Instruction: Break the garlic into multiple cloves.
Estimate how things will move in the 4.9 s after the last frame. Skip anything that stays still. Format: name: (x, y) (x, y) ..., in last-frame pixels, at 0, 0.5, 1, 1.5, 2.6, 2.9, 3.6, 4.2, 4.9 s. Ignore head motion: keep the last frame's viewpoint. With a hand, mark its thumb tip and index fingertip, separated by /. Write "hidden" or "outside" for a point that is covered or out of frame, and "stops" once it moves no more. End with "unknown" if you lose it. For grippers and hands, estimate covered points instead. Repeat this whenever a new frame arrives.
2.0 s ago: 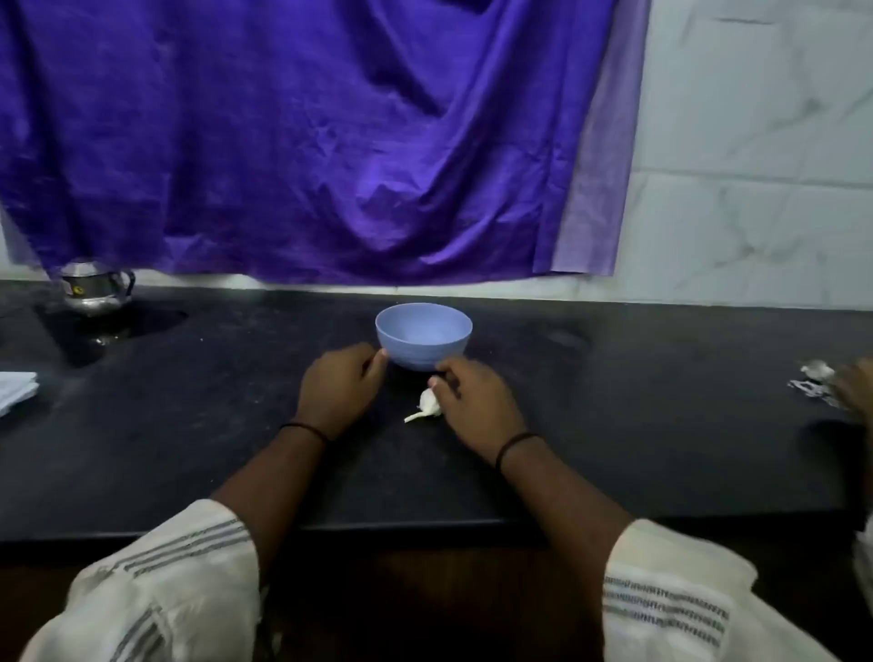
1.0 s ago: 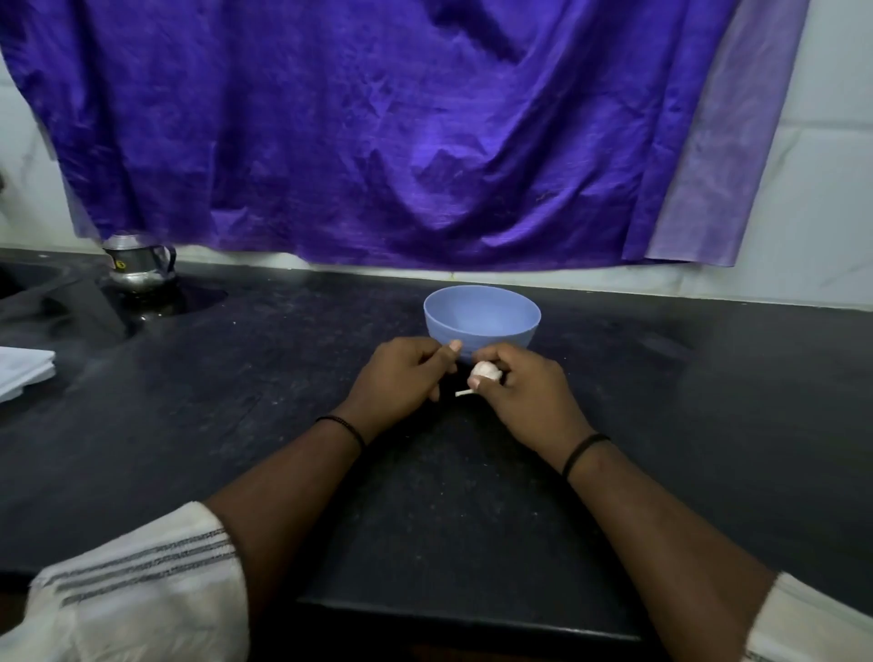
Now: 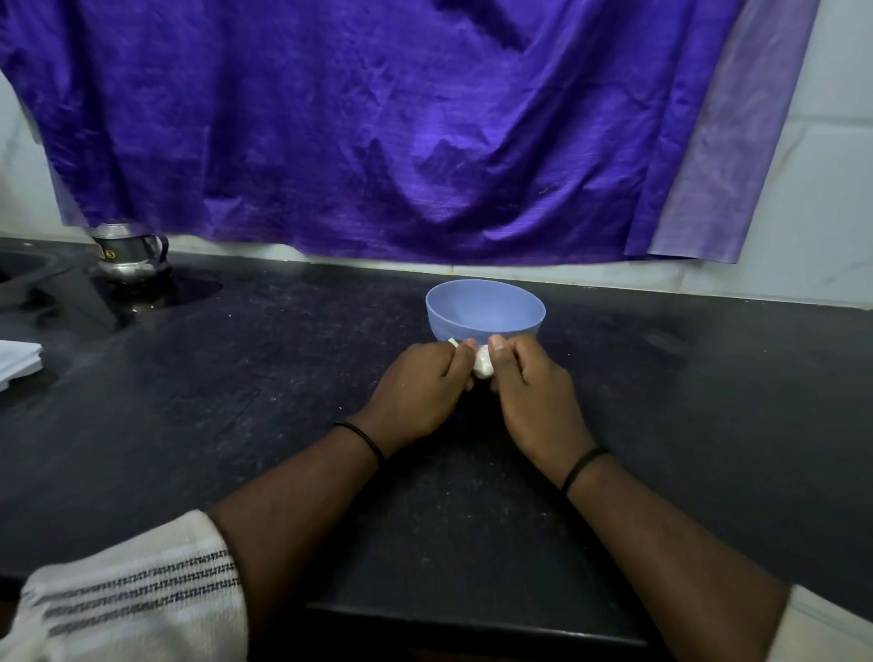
white garlic bulb: (483, 362) (491, 377) (490, 367) (506, 353) (485, 365) (477, 359) (464, 343) (470, 355) (477, 360)
left hand: (471, 339)/(469, 390) (477, 340)/(475, 397) (466, 332)/(463, 382) (477, 334)/(473, 313) (488, 327)/(505, 379) (476, 317)/(501, 372) (459, 308)/(469, 365) (469, 322)/(476, 367) (478, 324)/(489, 377)
right hand: (494, 339)/(495, 368) (496, 331)/(487, 388) (501, 332)/(484, 375) (518, 331)/(496, 351) (501, 333)/(478, 366) (490, 328)/(474, 370) (505, 331)/(492, 369) (489, 359)/(488, 357) (486, 345)/(482, 372)

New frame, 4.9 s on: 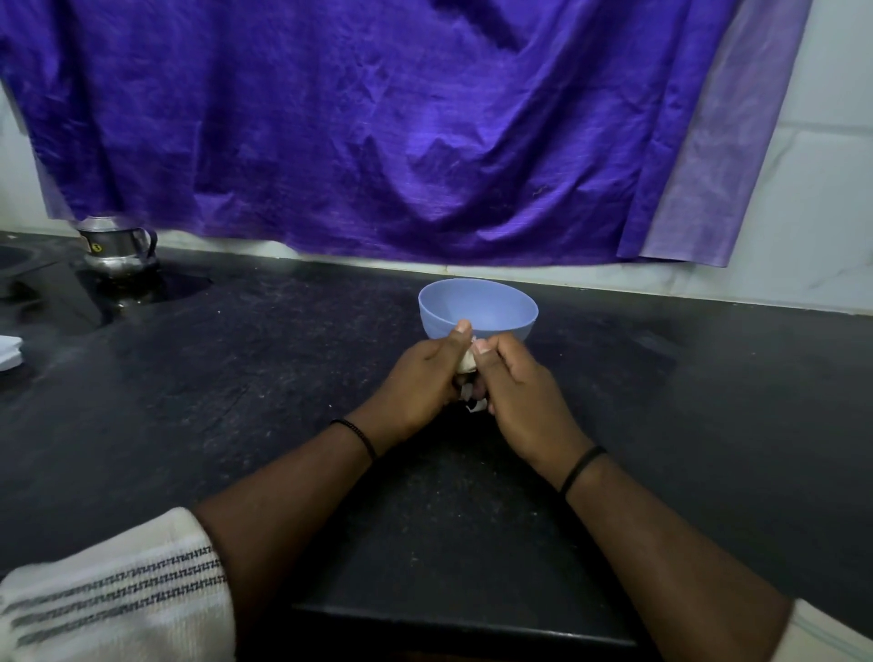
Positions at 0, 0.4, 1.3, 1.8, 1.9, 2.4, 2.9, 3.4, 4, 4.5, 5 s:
left hand: (471, 322)/(481, 375) (470, 310)/(467, 371) (464, 318)/(469, 374) (470, 319)/(469, 376) (470, 324)/(472, 376) (474, 326)/(483, 366) (472, 321)/(486, 356) (463, 326)/(474, 356) (474, 353)/(466, 364) (481, 347)/(474, 356) (474, 355)/(470, 369)
right hand: (478, 343)/(474, 370) (491, 331)/(473, 368) (475, 358)/(480, 361) (476, 345)/(483, 350) (479, 346)/(480, 348) (474, 332)/(463, 360) (483, 326)/(460, 352) (472, 339)/(467, 363) (486, 344)/(477, 358) (487, 337)/(468, 340) (484, 346)/(471, 351)

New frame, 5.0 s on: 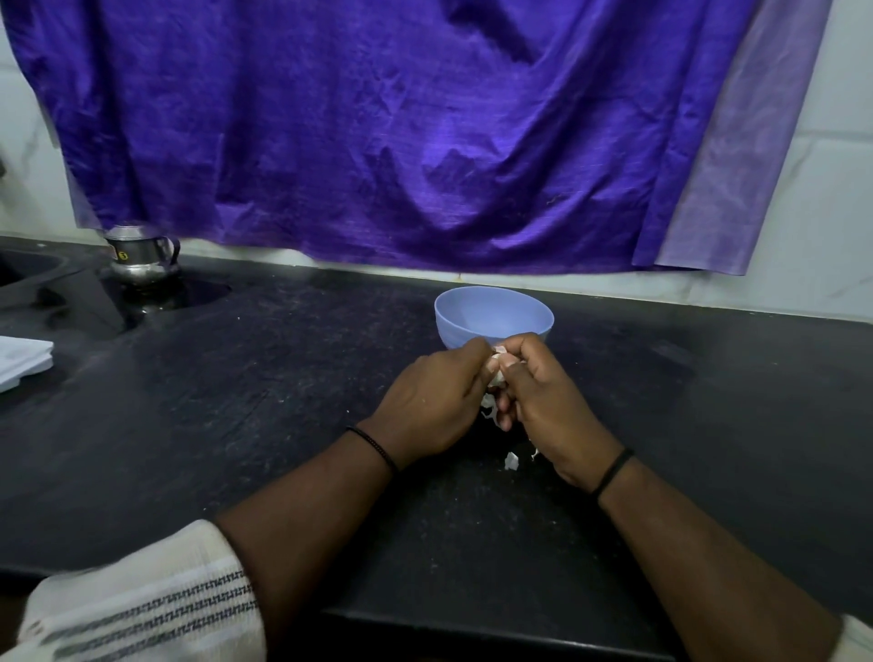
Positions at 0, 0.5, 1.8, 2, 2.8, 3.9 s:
left hand: (492, 363)/(487, 377) (477, 348)/(465, 374) (487, 349)/(476, 384) (490, 353)/(484, 390) (479, 366)/(469, 383) (481, 360)/(473, 376)
right hand: (501, 354)/(488, 358) (510, 359)/(489, 355) (497, 341)/(495, 375) (503, 346)/(491, 376) (515, 340)/(504, 377) (511, 344)/(486, 368)

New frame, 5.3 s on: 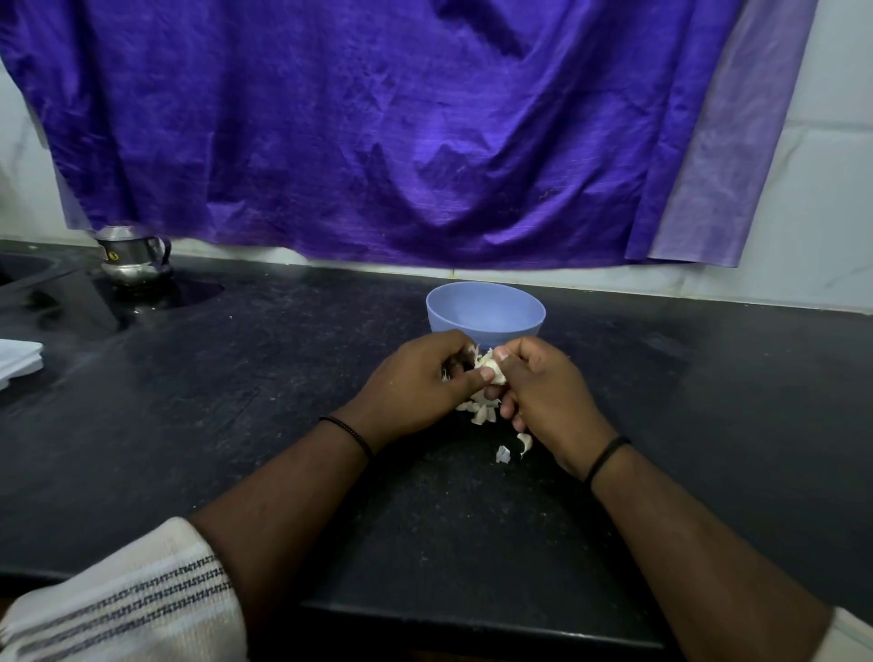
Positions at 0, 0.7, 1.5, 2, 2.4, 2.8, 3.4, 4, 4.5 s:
white garlic bulb: (490, 369) (482, 361) (480, 368) (493, 353) (492, 350) (498, 357) (503, 359) (489, 352) (489, 367)
left hand: (489, 369)/(478, 371) (480, 331)/(494, 372) (477, 326)/(490, 368) (477, 324)/(484, 374) (495, 350)/(498, 362) (494, 356)/(493, 377) (507, 354)/(496, 349) (477, 333)/(488, 357) (485, 343)/(492, 373)
right hand: (500, 349)/(489, 366) (475, 351)/(476, 376) (479, 335)/(455, 362) (500, 330)/(479, 371) (496, 327)/(472, 357) (500, 326)/(490, 371) (508, 324)/(493, 371) (482, 344)/(481, 375) (480, 364)/(484, 391)

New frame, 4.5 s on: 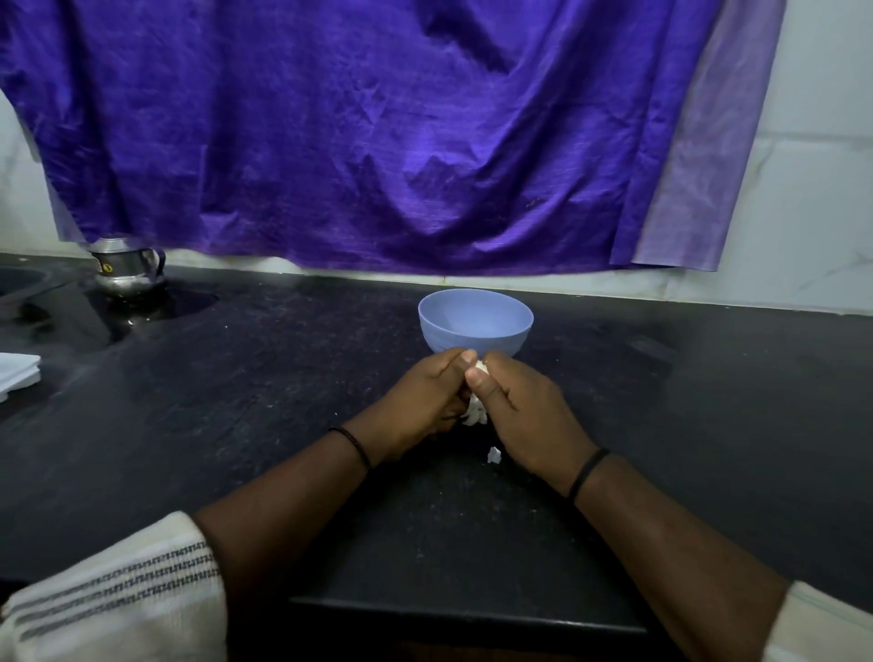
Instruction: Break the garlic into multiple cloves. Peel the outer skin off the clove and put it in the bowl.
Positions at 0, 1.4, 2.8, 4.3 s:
left hand: (474, 349)/(482, 377) (476, 352)/(469, 382) (467, 364)/(473, 381) (472, 387)/(466, 406)
right hand: (470, 369)/(475, 395) (471, 383)/(483, 371) (471, 382)/(477, 365) (470, 392)/(474, 382)

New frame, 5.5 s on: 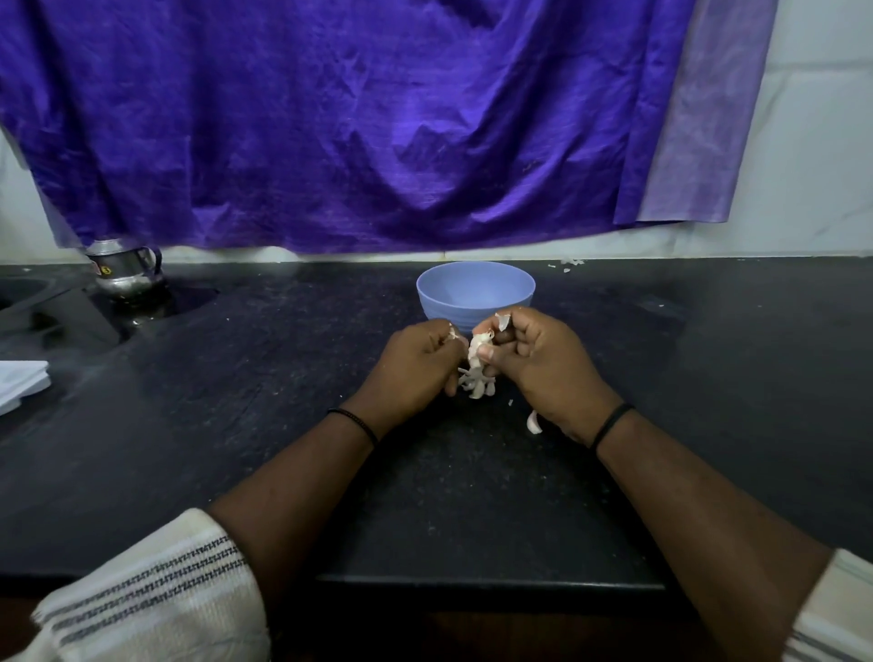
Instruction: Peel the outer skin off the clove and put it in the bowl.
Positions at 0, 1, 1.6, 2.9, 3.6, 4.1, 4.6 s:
white garlic bulb: (479, 349) (479, 341) (485, 331) (481, 335) (483, 328) (482, 328) (476, 328)
left hand: (457, 338)/(454, 367) (465, 339)/(465, 347) (471, 338)/(477, 328) (470, 333)/(476, 338) (473, 331)/(477, 346) (464, 331)/(473, 345) (466, 326)/(469, 329)
right hand: (479, 351)/(476, 336) (483, 339)/(479, 333) (483, 341)/(486, 329) (488, 321)/(479, 326) (484, 319)/(478, 323) (495, 315)/(481, 322) (482, 320)/(477, 321)

